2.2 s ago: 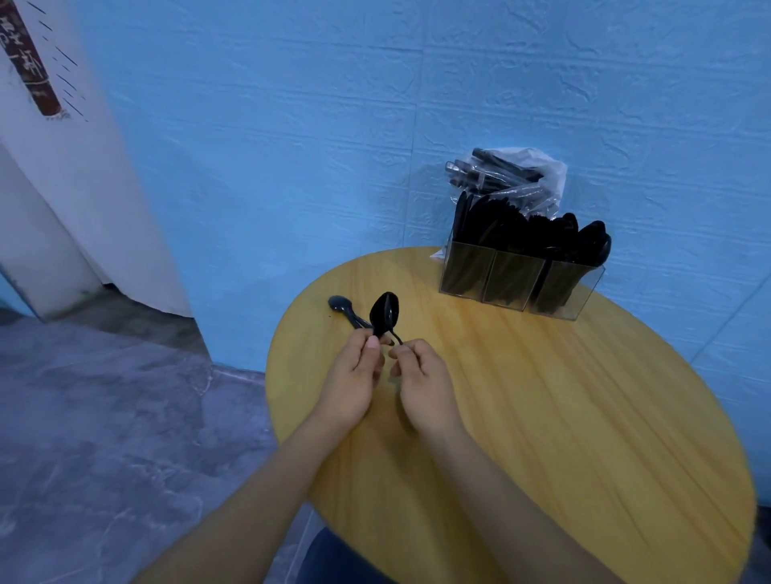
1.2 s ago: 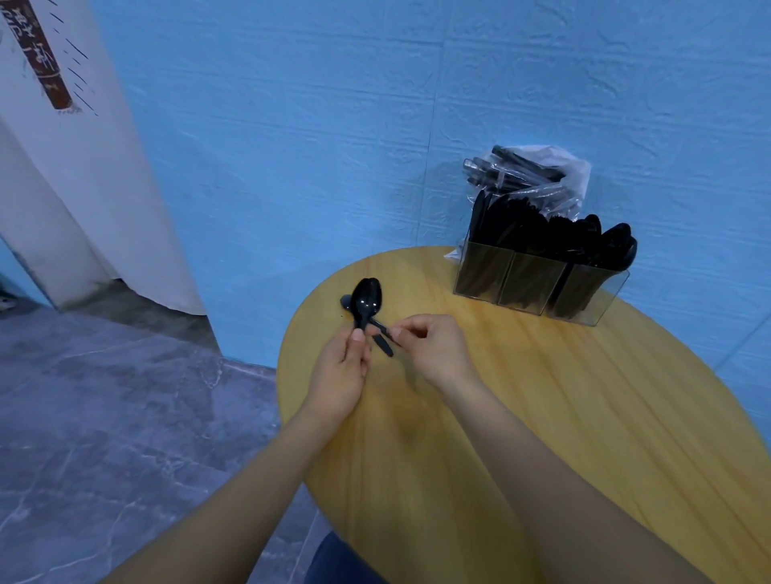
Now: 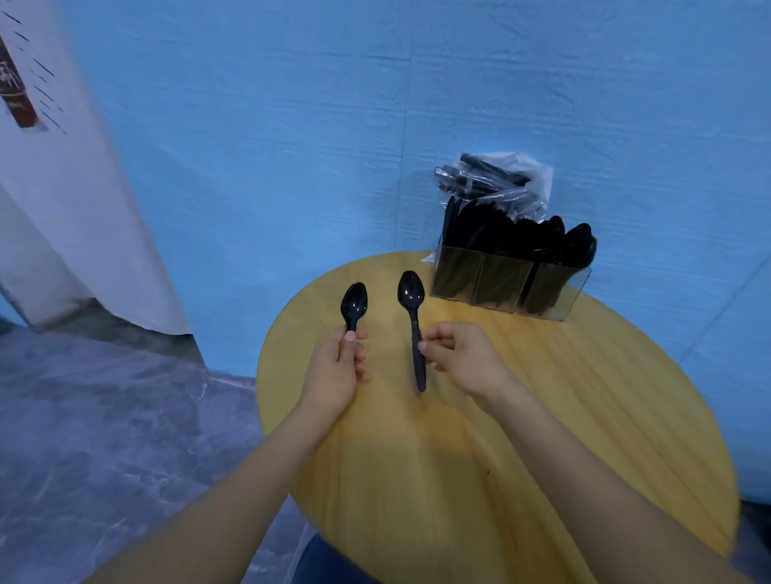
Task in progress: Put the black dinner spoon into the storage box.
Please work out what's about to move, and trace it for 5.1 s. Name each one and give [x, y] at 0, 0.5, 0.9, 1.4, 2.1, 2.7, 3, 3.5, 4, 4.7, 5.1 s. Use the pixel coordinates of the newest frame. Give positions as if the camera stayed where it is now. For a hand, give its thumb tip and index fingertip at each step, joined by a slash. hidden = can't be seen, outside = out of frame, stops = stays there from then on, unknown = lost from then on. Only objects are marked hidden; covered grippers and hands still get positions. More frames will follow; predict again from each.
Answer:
bunch of black plastic spoons: [352, 325] [456, 339] [483, 337] [492, 336] [495, 337] [531, 333] [559, 320] [613, 250] [609, 230] [568, 254] [567, 253]
black plastic spoon: [416, 330] [470, 356] [500, 347] hidden hidden hidden hidden hidden hidden hidden hidden
left hand: [349, 330]/[369, 336] [454, 345]/[473, 358] [480, 338]/[499, 355] [487, 336]/[503, 356] [487, 338]/[503, 349] [524, 336]/[544, 350] [565, 330]/[569, 326] [541, 278]/[550, 257] [522, 293]/[547, 265] [533, 283]/[558, 249] [536, 282]/[562, 249]
right hand: [419, 343]/[411, 348] [469, 368]/[464, 363] [494, 353]/[479, 363] [503, 332]/[494, 310] [516, 316]/[522, 306] [543, 322]/[538, 294] [578, 293]/[580, 296] [653, 222]/[650, 227] [635, 200]/[631, 205] [570, 230]/[568, 235] [574, 240]/[569, 236]

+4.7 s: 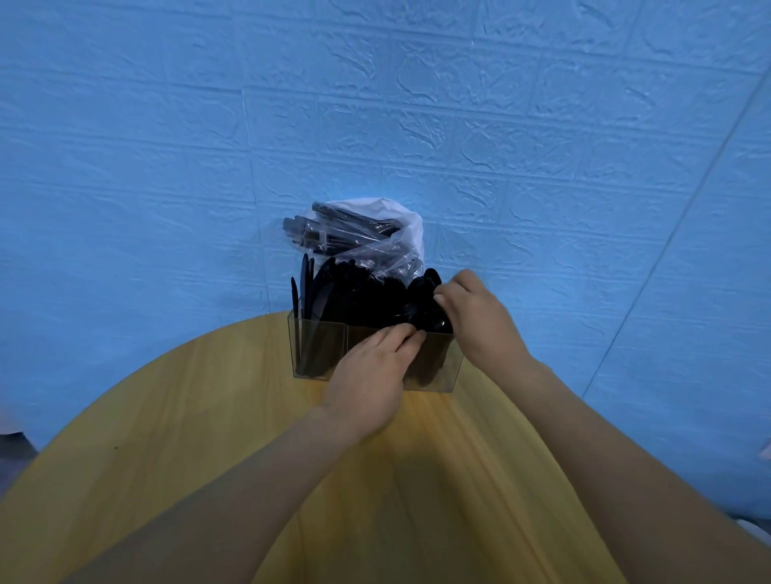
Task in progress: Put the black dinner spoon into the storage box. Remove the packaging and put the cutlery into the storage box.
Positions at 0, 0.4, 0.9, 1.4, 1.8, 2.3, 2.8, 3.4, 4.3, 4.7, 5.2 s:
clear plastic cutlery wrapper: hidden hidden hidden hidden hidden hidden hidden [323, 553] outside outside outside
left hand: [402, 358]/[427, 315] [405, 358]/[431, 315] [338, 245]/[351, 235] [299, 238]/[305, 223] [295, 234]/[296, 204] [306, 225]/[316, 205] [260, 474]/[260, 441] [262, 558]/[261, 510] [242, 566]/outside [245, 561]/[247, 583] outside/[281, 570]
right hand: [438, 291]/[439, 294] [444, 303]/[439, 297] [372, 236]/[375, 211] [316, 257]/[321, 202] [334, 196]/[341, 187] [351, 129]/[364, 119] [292, 474]/[307, 405] [350, 536]/[346, 526] outside outside [349, 572]/outside

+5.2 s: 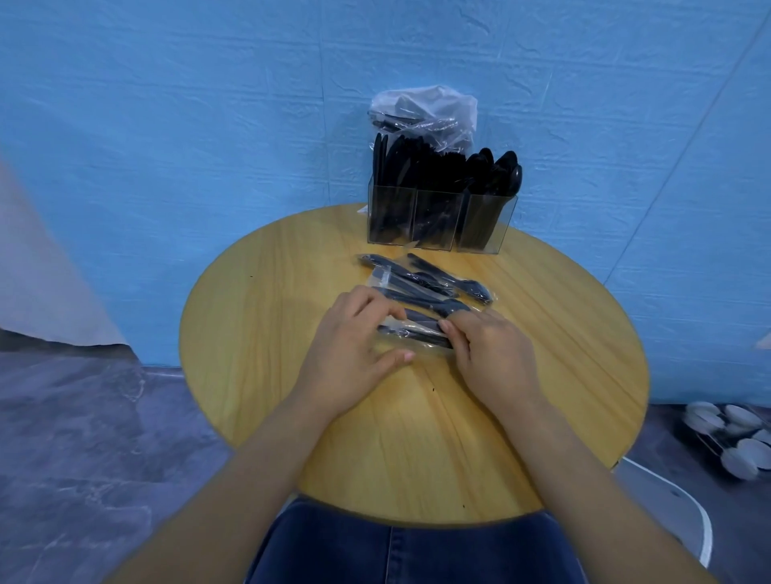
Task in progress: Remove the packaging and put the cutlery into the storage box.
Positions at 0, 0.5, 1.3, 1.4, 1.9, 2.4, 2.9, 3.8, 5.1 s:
clear plastic cutlery wrapper: [428, 334] [419, 338] [411, 330] [414, 327] [423, 332] [427, 323] [419, 307] [423, 315] [439, 315]
left hand: [412, 348]/[404, 313] [356, 301]/[359, 311] [334, 299]/[337, 305] [312, 297]/[316, 295] [380, 308]/[377, 304] [357, 302]/[359, 302] [353, 288]/[351, 290] [372, 297]/[358, 311] [390, 317]/[392, 310]
right hand: [447, 317]/[455, 342] [428, 323]/[436, 343] [432, 323]/[435, 336] [440, 321]/[443, 336] [435, 324]/[438, 332] [479, 302]/[474, 310] [472, 317]/[476, 316] [480, 308]/[480, 307] [505, 299]/[500, 303]

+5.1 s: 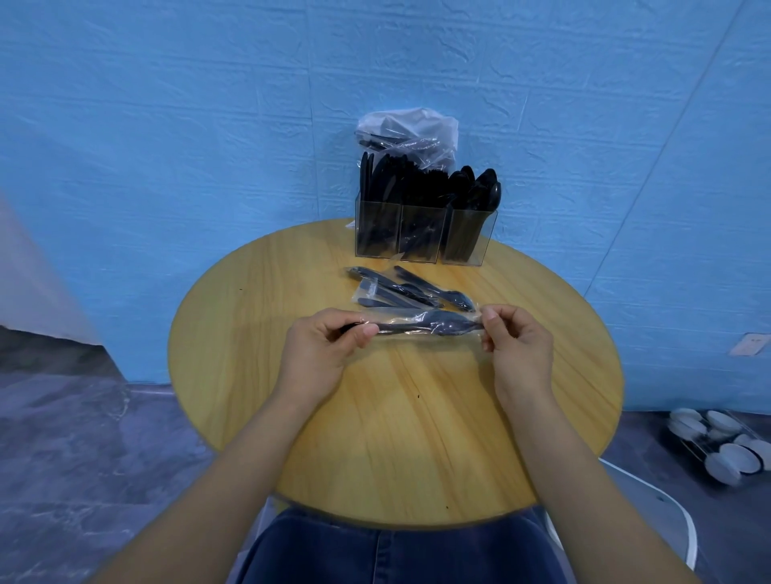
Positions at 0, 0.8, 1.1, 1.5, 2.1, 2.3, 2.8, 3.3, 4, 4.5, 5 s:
clear plastic cutlery wrapper: [422, 323] [386, 343] [394, 376] stops
black plastic knife: hidden [338, 222] [410, 217] [423, 204] [401, 188] [412, 176] [399, 159] hidden hidden hidden hidden
black plastic fork: hidden [338, 222] [410, 217] [420, 208] [391, 195] [362, 196] [351, 190] [375, 188] [425, 199] [463, 162] [444, 191]
black plastic spoon: hidden [334, 224] [406, 219] [418, 208] [388, 196] [361, 197] [350, 192] [373, 189] [420, 199] [383, 198] [395, 197]
left hand: [375, 326]/[378, 319] [293, 230]/[298, 233] [367, 226]/[371, 226] [399, 217]/[397, 227] [377, 206]/[386, 215] [354, 203]/[363, 214] [344, 199]/[353, 207] [365, 200]/[377, 204] [401, 203]/[411, 220] [380, 207]/[387, 216] [391, 206]/[399, 215]
right hand: [486, 308]/[481, 311] [462, 311]/[456, 312] [436, 205]/[425, 223] [420, 188]/[420, 190] [431, 160]/[424, 167] [464, 148]/[451, 148] [410, 146]/[413, 136] [413, 157]/[396, 168] [443, 174]/[445, 182] [483, 136]/[483, 140] [444, 183]/[442, 172]

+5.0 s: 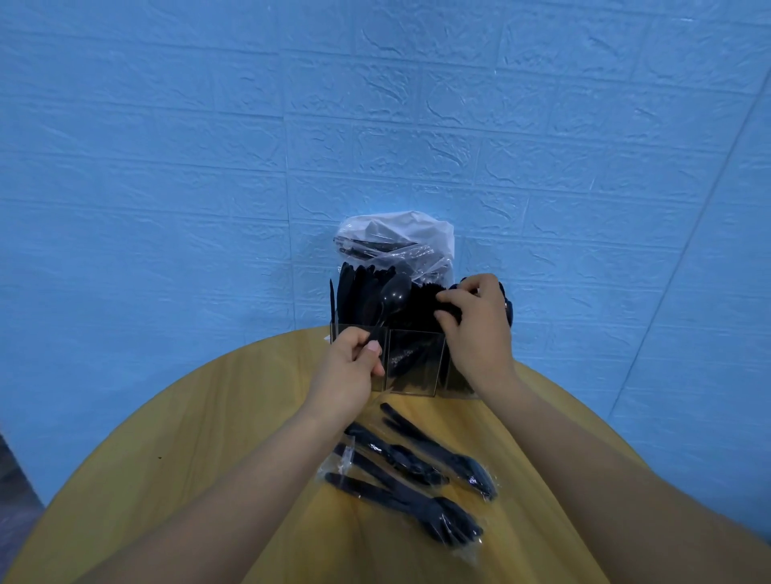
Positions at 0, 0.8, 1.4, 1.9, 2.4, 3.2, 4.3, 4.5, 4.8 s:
black plastic spoon: [378, 328] [534, 299] [489, 331] hidden hidden hidden hidden hidden hidden
clear plastic cutlery wrapper: [395, 454] [395, 454] [395, 454] [395, 454] [378, 415] [382, 460] [392, 439] [390, 436] [384, 450]
bunch of black plastic cutlery: hidden hidden hidden hidden hidden [381, 465] [397, 446] [396, 444] [390, 457]
left hand: [374, 337]/[384, 351] [469, 354]/[482, 312] [459, 356]/[479, 315] [405, 414]/[420, 393] [338, 455]/[348, 424] [309, 417]/[319, 414] [287, 425]/[300, 423] [332, 449]/[320, 430] [325, 454]/[323, 445]
right hand: [440, 304]/[438, 290] [561, 272]/[570, 263] [504, 320]/[505, 307] [419, 438]/[422, 422] [439, 427]/[426, 418] [448, 433]/[436, 439] [437, 449]/[433, 433] [438, 449]/[433, 432] [428, 456]/[422, 444]

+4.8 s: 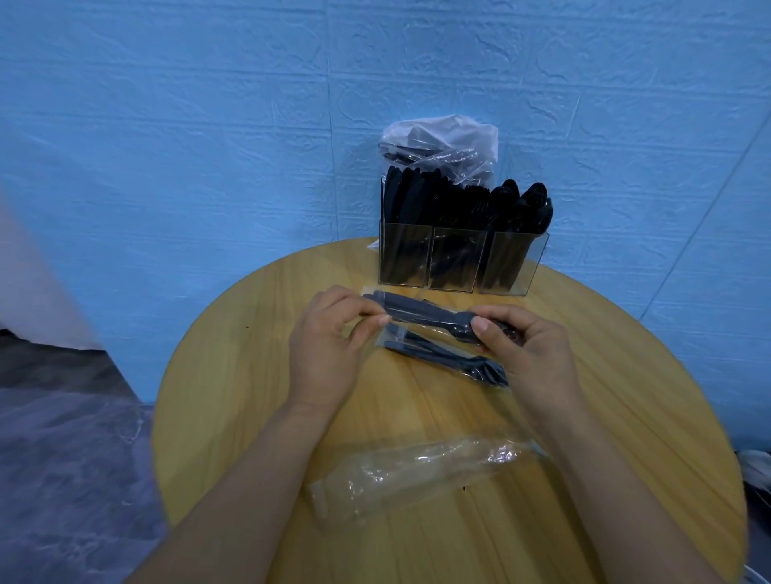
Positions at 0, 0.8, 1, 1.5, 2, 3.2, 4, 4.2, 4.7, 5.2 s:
clear plastic cutlery wrapper: [436, 317] [442, 315] [440, 318] [429, 322] [439, 327] [445, 329] [490, 346] [453, 397] [442, 413] [442, 413]
bunch of black plastic cutlery: [443, 318] [446, 317] [444, 320] [427, 322] [429, 326] [420, 331] [308, 294] [326, 273] [431, 257] [440, 217]
left hand: [390, 313]/[385, 310] [358, 294]/[364, 298] [349, 301]/[359, 293] [367, 306]/[380, 301] [373, 306]/[379, 300] [356, 320]/[369, 322] [256, 305]/[262, 299] [265, 287]/[271, 279] [373, 280]/[378, 269] [410, 238]/[399, 250]
right hand: [475, 318]/[471, 307] [476, 321]/[473, 309] [481, 322]/[476, 310] [477, 324]/[470, 318] [495, 315]/[507, 314] [529, 304]/[527, 325] [608, 340]/[591, 337] [555, 362]/[543, 366] [465, 226]/[468, 239] [456, 196]/[459, 203]

